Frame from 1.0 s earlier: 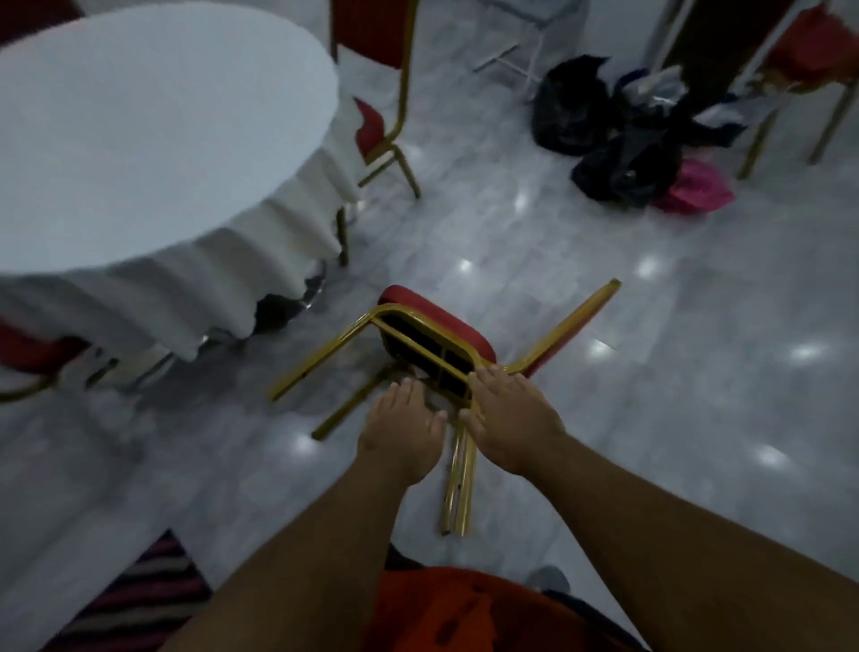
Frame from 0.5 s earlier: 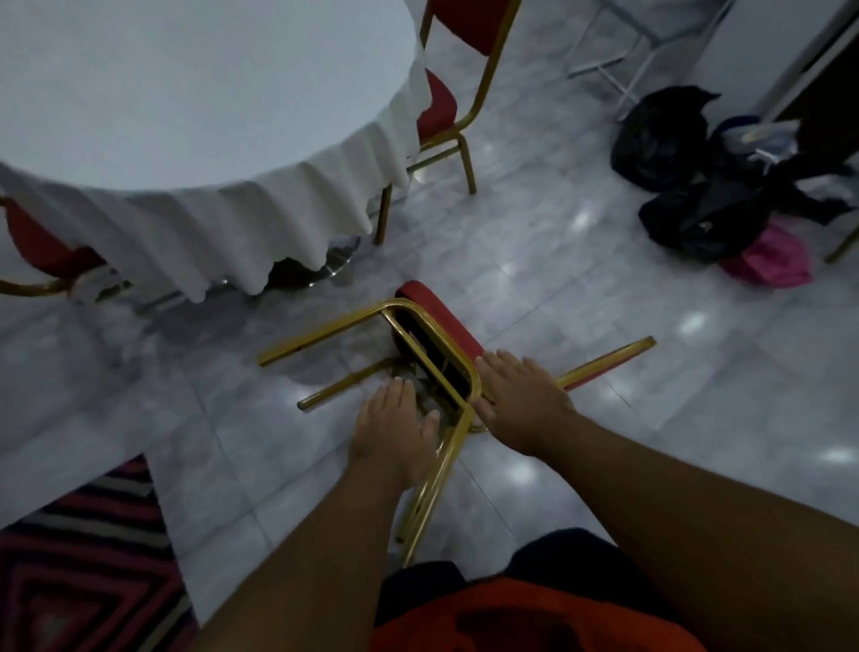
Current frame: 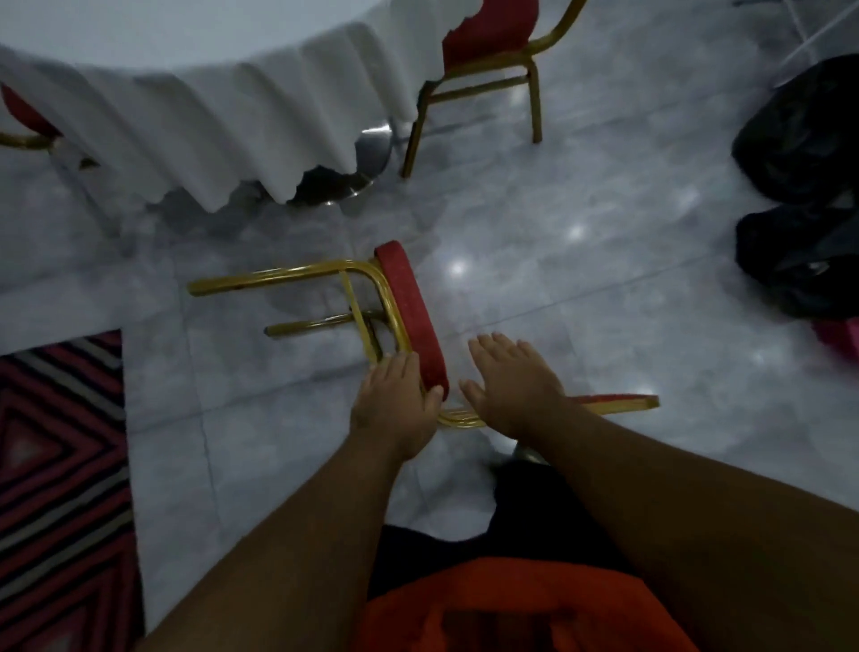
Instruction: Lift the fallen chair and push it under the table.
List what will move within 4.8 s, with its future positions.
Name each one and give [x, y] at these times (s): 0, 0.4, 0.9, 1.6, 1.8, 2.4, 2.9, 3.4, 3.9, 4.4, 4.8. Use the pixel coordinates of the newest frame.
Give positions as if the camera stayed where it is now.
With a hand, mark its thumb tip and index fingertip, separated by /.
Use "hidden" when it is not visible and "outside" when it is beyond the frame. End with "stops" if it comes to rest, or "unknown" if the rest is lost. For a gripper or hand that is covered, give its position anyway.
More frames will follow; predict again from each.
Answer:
red padded chair with gold frame: [409, 343] [409, 343] [416, 366] [405, 360] [399, 360] [379, 359] [327, 353] [200, 358] [164, 383] [125, 444] [122, 444]
left hand: [439, 384]/[414, 354] [523, 403]/[508, 387] [542, 422]/[539, 410] [515, 395]/[508, 383] [521, 393]/[514, 381] [505, 400]/[506, 390] [495, 370]/[487, 360] [346, 354]/[331, 334] [265, 386]/[229, 344] [260, 383]/[224, 396] [238, 432]/[204, 440]
right hand: [461, 375]/[473, 332] [535, 390]/[535, 364] [557, 415]/[557, 412] [560, 386]/[562, 371] [551, 387]/[550, 374] [570, 398]/[567, 384] [507, 363]/[502, 348] [413, 296]/[415, 277] [292, 304]/[271, 270] [261, 367]/[248, 328] [240, 404]/[258, 361]

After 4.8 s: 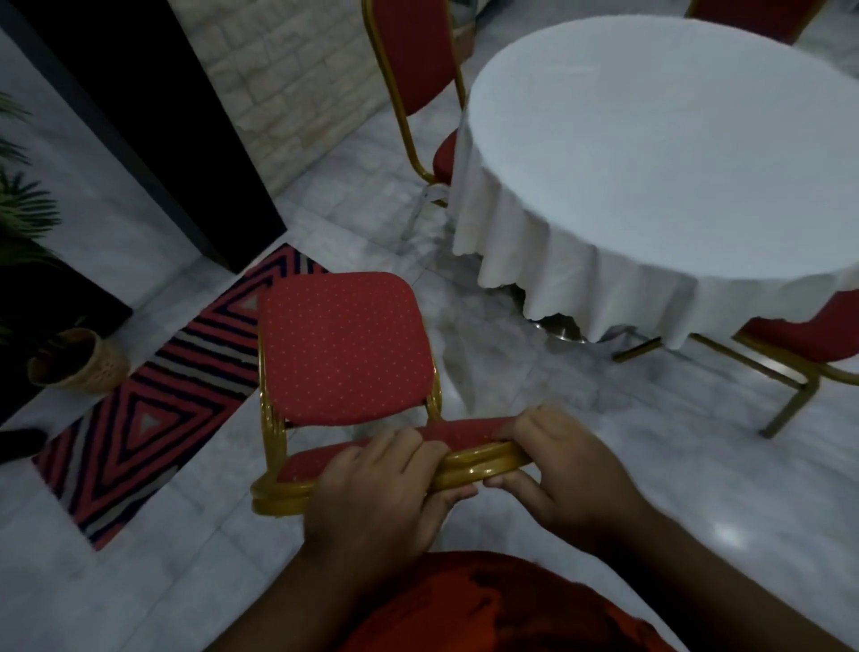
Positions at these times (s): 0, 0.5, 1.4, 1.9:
red padded chair with gold frame: [352, 387] [488, 371] [492, 302] [519, 268]
left hand: [472, 482]/[440, 460] [512, 488]/[497, 460] [465, 375]/[463, 357] [487, 305]/[460, 306]
right hand: [483, 467]/[496, 445] [529, 482]/[570, 474] [473, 380]/[515, 393] [512, 328]/[531, 345]

